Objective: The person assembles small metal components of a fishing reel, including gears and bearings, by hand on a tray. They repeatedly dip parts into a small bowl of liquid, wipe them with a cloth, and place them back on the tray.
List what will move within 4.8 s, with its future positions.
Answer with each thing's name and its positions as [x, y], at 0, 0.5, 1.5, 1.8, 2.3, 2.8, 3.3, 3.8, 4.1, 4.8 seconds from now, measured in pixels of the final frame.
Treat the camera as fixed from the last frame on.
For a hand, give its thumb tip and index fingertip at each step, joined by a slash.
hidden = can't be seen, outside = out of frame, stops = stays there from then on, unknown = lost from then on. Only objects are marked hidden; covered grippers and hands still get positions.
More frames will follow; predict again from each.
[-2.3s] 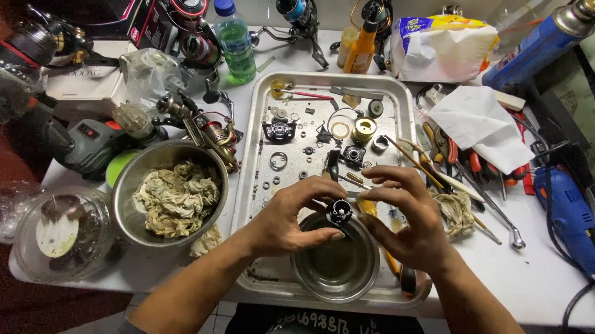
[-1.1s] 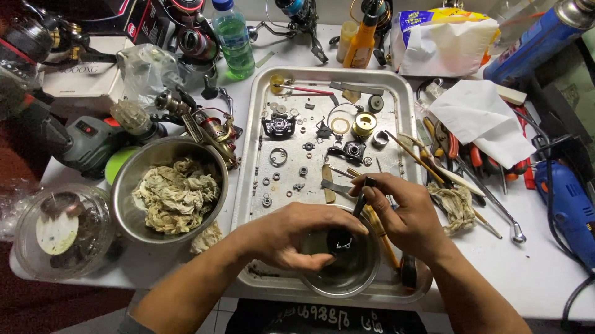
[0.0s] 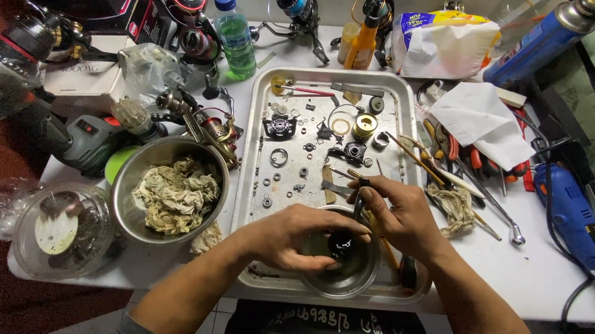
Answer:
black fishing reel body: [342, 239] [342, 239] [327, 182] [325, 179] [328, 195] [332, 200] [334, 202] [337, 204] [336, 206] [345, 195]
left hand: [337, 266]/[368, 232] [337, 265]/[365, 229] [312, 182]/[318, 151] [317, 187]/[320, 160] [326, 214]/[331, 174] [326, 218]/[334, 182] [327, 214]/[340, 182] [322, 193]/[334, 152] [321, 191]/[337, 161] [331, 211]/[329, 191]
right hand: [363, 186]/[349, 184] [363, 193]/[350, 189] [374, 179]/[367, 177] [375, 181]/[370, 169] [372, 185]/[366, 163] [382, 187]/[375, 168] [384, 182]/[377, 163] [383, 181]/[382, 201] [383, 177]/[377, 202] [353, 213]/[345, 194]

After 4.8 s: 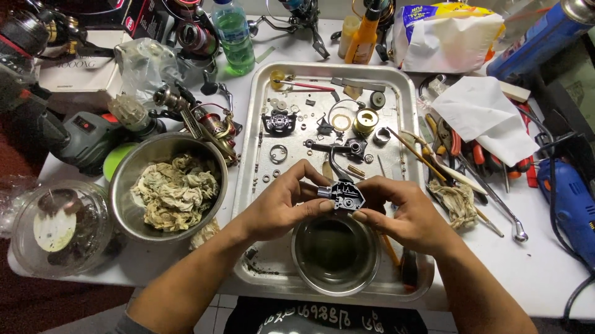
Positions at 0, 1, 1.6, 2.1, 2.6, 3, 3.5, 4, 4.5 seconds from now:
black fishing reel body: [345, 192] [349, 203] [347, 206] [347, 209] [347, 208] [348, 210] [339, 226] [337, 220] [337, 226]
left hand: [330, 209]/[329, 188] [335, 223]/[340, 192] [335, 226]/[337, 197] [334, 239]/[336, 202] [337, 242]/[338, 201] [339, 241]/[346, 203] [331, 217]/[348, 206] [328, 216]/[344, 188] [330, 220]/[353, 207]
right hand: [353, 210]/[345, 191] [359, 224]/[354, 196] [362, 221]/[350, 199] [364, 228]/[351, 202] [360, 228]/[351, 206] [359, 227]/[350, 206] [361, 228]/[362, 193] [351, 229]/[353, 214] [349, 233]/[348, 226]

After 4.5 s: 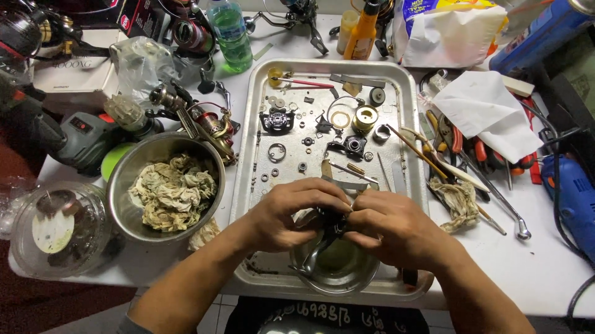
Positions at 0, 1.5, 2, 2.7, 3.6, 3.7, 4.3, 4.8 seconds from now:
black fishing reel body: [331, 227] [336, 227] [336, 195] [454, 208] [442, 193] stops
small silver gear with shaft: hidden hidden hidden [283, 211] [283, 211] [285, 207] [300, 167] [310, 166]
left hand: [326, 220]/[349, 207] [328, 217]/[347, 207] [327, 207]/[334, 175] [261, 153]/[255, 148] [256, 145]/[252, 154] [249, 139]/[248, 149] [245, 145]/[248, 166] [287, 162]/[268, 129]
right hand: [345, 233]/[345, 226] [377, 190]/[371, 199] [369, 213]/[362, 206] [492, 225]/[491, 222] [294, 209]/[304, 202] [293, 205]/[304, 200] [313, 175]/[315, 165] [321, 173]/[323, 165]

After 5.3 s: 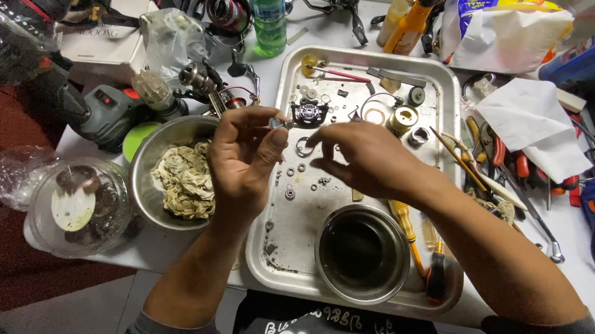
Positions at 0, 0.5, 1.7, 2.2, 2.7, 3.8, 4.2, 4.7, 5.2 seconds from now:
small silver gear with shaft: [278, 123] [268, 121] [278, 127] [279, 130] [277, 129] [284, 130] [333, 157] [354, 174] [355, 176]
small metal ball bearing: [290, 172] hidden hidden hidden hidden hidden [366, 168] [364, 180] [363, 181]
left hand: [282, 134]/[272, 114] [283, 132]/[270, 113] [291, 136]/[278, 117] [293, 139]/[279, 118] [287, 141]/[275, 120] [294, 142]/[285, 122] [332, 169]/[334, 149] [350, 189]/[350, 165] [353, 192]/[351, 168]
right hand: [316, 163]/[308, 148] [298, 191]/[296, 189] [292, 185]/[291, 181] [290, 185]/[297, 186] [285, 179]/[294, 182] [313, 178]/[304, 171] [378, 171]/[366, 164] [380, 188]/[372, 175] [377, 188]/[373, 179]

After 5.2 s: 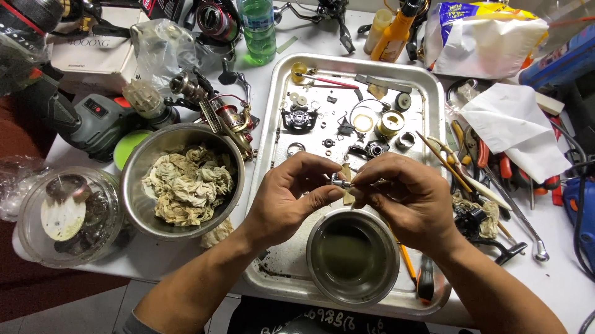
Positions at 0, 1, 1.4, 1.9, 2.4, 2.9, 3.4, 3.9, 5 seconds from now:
small silver gear with shaft: [338, 180] [335, 179] [339, 190] [339, 194] [339, 192] [339, 190] [337, 184] [287, 146] [279, 141]
left hand: [339, 195]/[337, 172] [332, 182]/[338, 164] [335, 183]/[345, 169] [333, 191]/[344, 177] [334, 194]/[343, 175] [335, 193]/[342, 175] [335, 192]/[337, 168] [282, 150]/[284, 133] [275, 145]/[275, 128]
right hand: [362, 191]/[358, 182] [360, 183]/[357, 176] [343, 201]/[348, 178] [347, 200]/[348, 189] [349, 202]/[350, 192] [350, 194]/[349, 191] [353, 193]/[352, 186] [367, 152]/[366, 151] [315, 167]/[307, 167]

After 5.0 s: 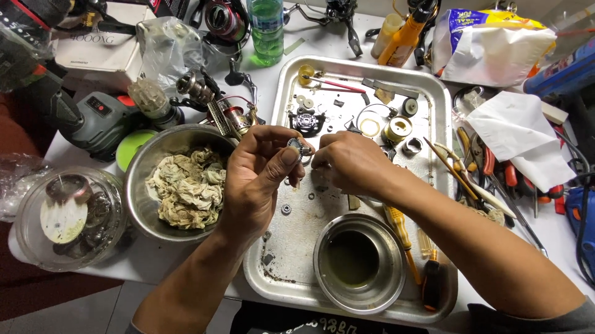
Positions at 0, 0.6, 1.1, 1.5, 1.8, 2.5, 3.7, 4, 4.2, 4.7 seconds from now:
small silver gear with shaft: [296, 148] [290, 148] [288, 136] [287, 136] [287, 137] [288, 147] [318, 195] [315, 209] [312, 211] [345, 198]
left hand: [292, 151]/[291, 134] [280, 142]/[290, 131] [283, 141]/[282, 124] [283, 145]/[281, 127] [284, 145]/[282, 127] [276, 138]/[290, 130] [323, 210]/[325, 188] [321, 226]/[310, 215] [313, 227]/[314, 211] [355, 213]/[359, 190]
right hand: [325, 173]/[317, 171] [373, 147]/[373, 143] [306, 168]/[300, 163] [300, 174]/[302, 173] [301, 172]/[300, 171] [384, 141]/[381, 131] [418, 165]/[420, 158] [412, 169]/[413, 162] [411, 171]/[410, 163] [391, 194]/[389, 184]

